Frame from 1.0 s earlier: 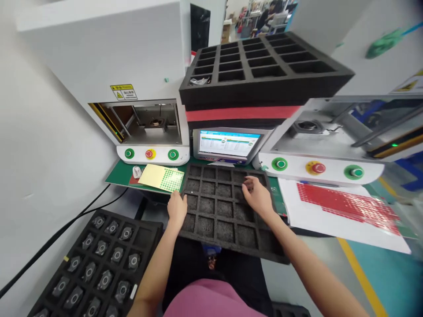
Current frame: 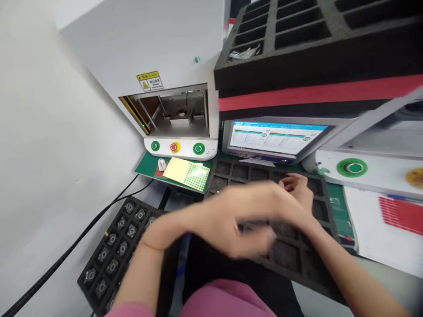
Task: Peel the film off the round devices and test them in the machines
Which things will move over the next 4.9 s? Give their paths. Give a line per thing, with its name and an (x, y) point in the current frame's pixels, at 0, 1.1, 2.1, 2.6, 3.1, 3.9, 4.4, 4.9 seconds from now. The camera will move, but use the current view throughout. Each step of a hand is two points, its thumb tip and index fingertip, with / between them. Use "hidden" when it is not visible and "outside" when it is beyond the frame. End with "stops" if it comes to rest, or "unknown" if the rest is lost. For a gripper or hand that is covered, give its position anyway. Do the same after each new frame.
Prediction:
gold-rimmed round device: (182, 113) (188, 105) (301, 265) (298, 269) (301, 270) (295, 268) (298, 262) (306, 262)
left hand: (245, 197)/(272, 196) (187, 104)/(188, 104) (286, 265)/(300, 256) (278, 271)/(304, 260) (281, 271)/(308, 262) (284, 270)/(301, 263) (285, 267)/(300, 254) (282, 259)/(300, 251)
right hand: (278, 181)/(286, 177) (282, 170)/(286, 171) (320, 276)/(365, 277) (316, 279)/(367, 282) (316, 275)/(363, 272) (319, 279)/(363, 287) (309, 271)/(363, 302) (328, 269)/(378, 288)

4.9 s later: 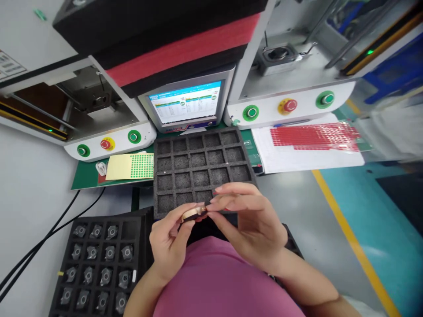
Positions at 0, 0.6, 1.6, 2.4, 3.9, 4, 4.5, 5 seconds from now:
gold-rimmed round device: (194, 213) (168, 187) (211, 191) (202, 196) (186, 168) (186, 168) (186, 168) hidden
yellow sheet of green dot stickers: (130, 166) (130, 166) (130, 166) (130, 166) hidden (132, 169) (125, 175) (176, 200)
clear plastic film: hidden hidden (232, 198) (202, 198) hidden hidden hidden hidden
left hand: (193, 217)/(199, 204) (167, 186)/(166, 184) (208, 181)/(214, 187) (185, 185)/(207, 188) unknown
right hand: (215, 208)/(225, 210) (264, 141)/(274, 139) (234, 185)/(250, 162) (202, 188)/(216, 171) (243, 181)/(259, 173) (241, 182)/(257, 174) (234, 184)/(237, 181) (199, 197)/(209, 177)

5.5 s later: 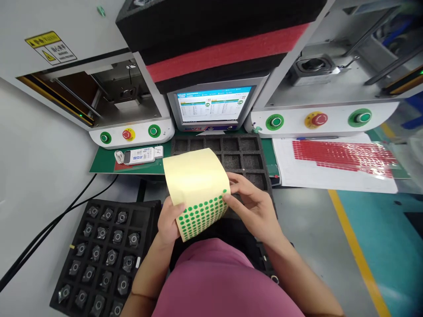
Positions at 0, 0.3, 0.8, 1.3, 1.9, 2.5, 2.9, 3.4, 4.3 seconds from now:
yellow sheet of green dot stickers: (198, 192) (198, 191) (200, 199) (194, 196) (189, 193) (188, 193) (191, 194) (203, 190) (190, 189)
left hand: (186, 203)/(197, 195) (192, 202)/(205, 191) (198, 206)/(211, 192) (200, 205)/(209, 191) (202, 204)/(208, 188) (197, 207)/(204, 197) (197, 209)/(202, 196) (198, 207)/(199, 192) (185, 199)/(188, 192)
right hand: (223, 195)/(222, 200) (231, 192)/(237, 183) (234, 197)/(238, 191) (232, 195)/(231, 192) (229, 193)/(222, 188) (228, 196)/(222, 195) (230, 198)/(222, 197) (233, 198)/(226, 194) (242, 190)/(245, 184)

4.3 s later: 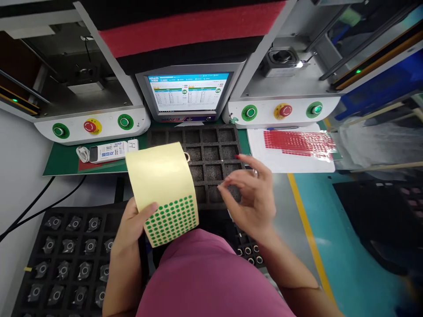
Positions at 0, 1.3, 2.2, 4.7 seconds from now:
yellow sheet of green dot stickers: (165, 193) (182, 196) (182, 197) hidden
left hand: (161, 202)/(165, 192) (184, 176)/(187, 166) (183, 177)/(186, 167) unknown
right hand: (221, 185)/(223, 180) (180, 161)/(178, 152) (183, 158)/(179, 142) (250, 233)/(251, 237)

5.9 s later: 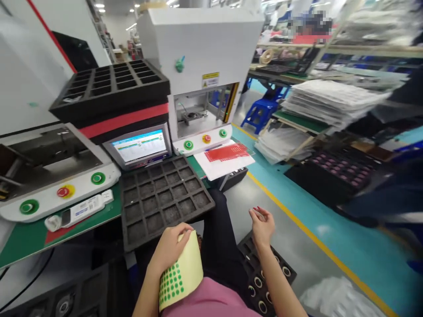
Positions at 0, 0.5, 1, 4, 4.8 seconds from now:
black round device: (193, 115) (193, 115) hidden (187, 125) (155, 186)
yellow sheet of green dot stickers: (184, 269) (149, 221) (116, 241) (98, 202) (98, 202)
left hand: (190, 229)/(196, 233) (138, 212)/(142, 213) (103, 256)/(103, 248) (116, 192)/(110, 198) (147, 181)/(147, 186)
right hand: (257, 206)/(257, 205) (184, 178)/(194, 173) (146, 200)/(152, 201) (187, 116)/(186, 113) (160, 173)/(162, 151)

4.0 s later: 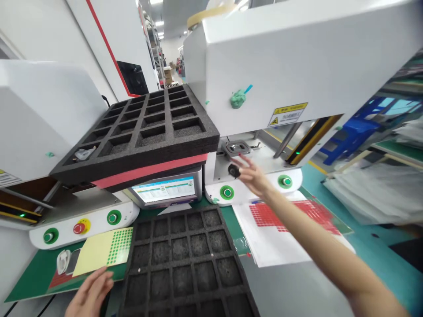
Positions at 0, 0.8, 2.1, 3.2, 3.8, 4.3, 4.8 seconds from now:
black round device: (234, 170) outside outside outside outside outside outside
left hand: (118, 272)/(114, 267) outside outside outside outside outside outside
right hand: (237, 163)/(235, 153) outside outside outside outside outside outside

